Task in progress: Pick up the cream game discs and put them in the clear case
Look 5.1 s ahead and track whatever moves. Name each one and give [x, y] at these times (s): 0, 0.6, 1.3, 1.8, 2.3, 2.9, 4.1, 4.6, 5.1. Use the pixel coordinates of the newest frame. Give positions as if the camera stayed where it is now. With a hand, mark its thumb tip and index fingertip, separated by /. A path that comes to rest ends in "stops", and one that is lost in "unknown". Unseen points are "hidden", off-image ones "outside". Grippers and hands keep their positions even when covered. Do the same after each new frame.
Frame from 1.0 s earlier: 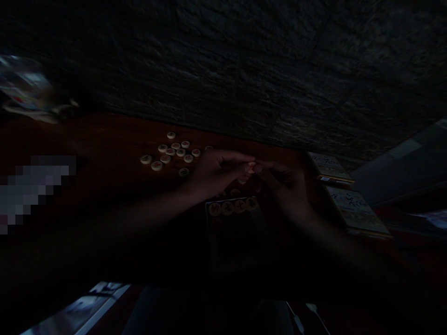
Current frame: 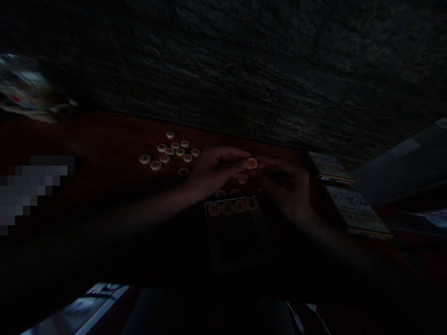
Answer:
cream disc with red character: [251, 164] [254, 167] [253, 165] [252, 172] [253, 173] [254, 169] stops
left hand: [258, 164]/[254, 157] [259, 167]/[254, 161] [257, 167]/[254, 160] [259, 178]/[257, 165] [261, 175]/[258, 167] [259, 176]/[258, 160] [263, 172]/[262, 163] stops
right hand: [251, 173]/[252, 160] [251, 175]/[251, 164] [254, 173]/[252, 162] [253, 167]/[253, 169] [253, 166]/[252, 175] [250, 172]/[251, 167] stops

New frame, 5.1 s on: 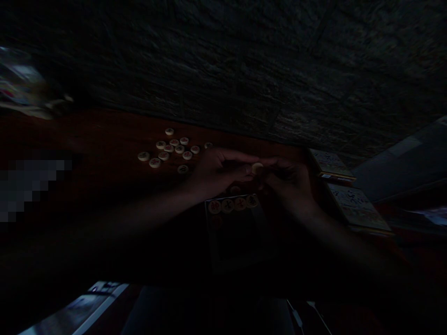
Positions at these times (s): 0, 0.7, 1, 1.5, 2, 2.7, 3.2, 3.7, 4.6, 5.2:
cream disc with red character: [257, 168] [254, 163] [253, 163] [252, 165] [245, 181] [220, 221] stops
left hand: [263, 170]/[262, 161] [259, 163]/[255, 156] [259, 164]/[253, 159] [258, 164]/[256, 157] [242, 147]/[248, 150] [247, 155]/[251, 163] [244, 155]/[250, 162] [237, 143]/[242, 153] [181, 77]/[193, 86] [187, 126]/[188, 135]
right hand: [252, 167]/[253, 166] [254, 169]/[258, 157] [254, 169]/[256, 161] [251, 175]/[252, 160] [245, 191]/[244, 178] [223, 227]/[217, 226] [220, 228]/[215, 226] [239, 201]/[235, 195] [258, 168]/[253, 161] [257, 169]/[250, 165]

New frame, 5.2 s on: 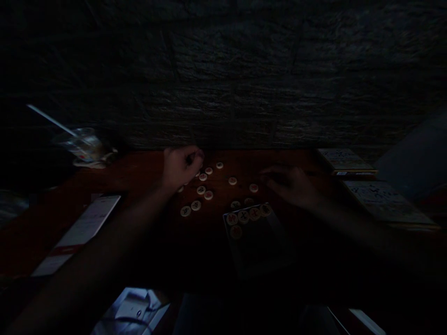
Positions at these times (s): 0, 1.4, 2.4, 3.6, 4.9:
left hand: [199, 154]/[201, 161] [203, 162]/[205, 164] [199, 165]/[201, 167] [187, 152]/[191, 148] [218, 154]/[213, 165]
right hand: [265, 178]/[258, 176] [266, 172]/[259, 174] [278, 154]/[269, 168] [280, 163]/[274, 167] [267, 178]/[270, 177]

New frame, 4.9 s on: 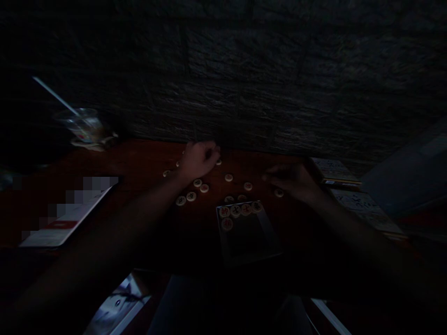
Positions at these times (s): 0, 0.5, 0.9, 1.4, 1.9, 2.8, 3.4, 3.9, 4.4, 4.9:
cream disc with black character: [266, 178] [259, 176] [256, 174] [256, 175] [258, 177] [258, 174] [260, 175] [259, 174] stops
left hand: [218, 150]/[212, 160] [253, 169]/[249, 175] [255, 175]/[257, 170] [258, 178]/[260, 172] [260, 186]/[263, 177] [261, 173]/[262, 172] [265, 183]/[263, 175] [263, 172]/[259, 170] [260, 167]/[258, 167] [260, 169]/[259, 165]
right hand: [262, 177]/[264, 178] [253, 179]/[257, 171] [255, 176]/[257, 171] [256, 175]/[258, 171] [255, 174]/[258, 177] [255, 177]/[258, 174] [256, 175]/[260, 176] [255, 175]/[257, 173] [255, 180]/[258, 170] [258, 177]/[259, 168]

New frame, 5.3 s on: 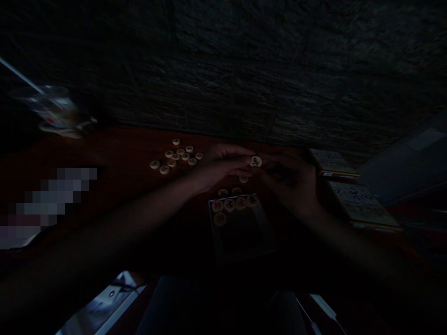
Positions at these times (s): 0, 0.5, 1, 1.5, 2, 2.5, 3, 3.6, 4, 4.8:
left hand: [257, 160]/[256, 155] [259, 164]/[259, 160] [256, 161]/[257, 158] [260, 164]/[260, 157] [260, 173]/[260, 159] [261, 164]/[258, 158] [259, 172]/[259, 156] [263, 167]/[261, 160] [261, 176]/[263, 160] [262, 174]/[263, 159]
right hand: [255, 170]/[255, 158] [254, 173]/[252, 161] [255, 171]/[256, 159] [253, 166]/[258, 161] [254, 165]/[259, 161] [258, 159]/[258, 164] [253, 168]/[257, 160] stops

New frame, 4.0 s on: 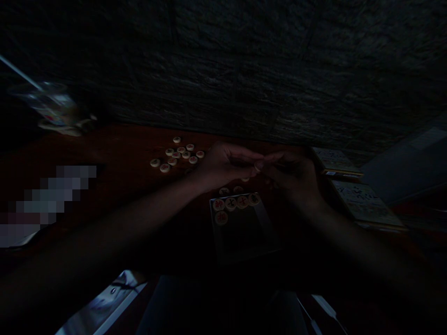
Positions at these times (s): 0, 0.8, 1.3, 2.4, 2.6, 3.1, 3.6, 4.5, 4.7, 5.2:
cream disc with black character: [259, 165] [260, 165] [259, 164] [257, 160] [257, 160] [257, 163] [254, 164] [235, 217] stops
left hand: [264, 175]/[266, 159] [264, 172]/[266, 158] [263, 171]/[263, 157] [260, 164]/[258, 155] [260, 164]/[258, 155] [261, 161]/[265, 161] [258, 162]/[259, 156] [251, 162]/[249, 169] stops
right hand: [256, 162]/[260, 165] [255, 164]/[259, 162] [255, 165]/[258, 162] [259, 164]/[259, 157] [260, 164]/[259, 157] [256, 169]/[256, 158] [254, 174]/[251, 159] [241, 216]/[233, 213] [242, 223]/[233, 221] [241, 220]/[234, 222]

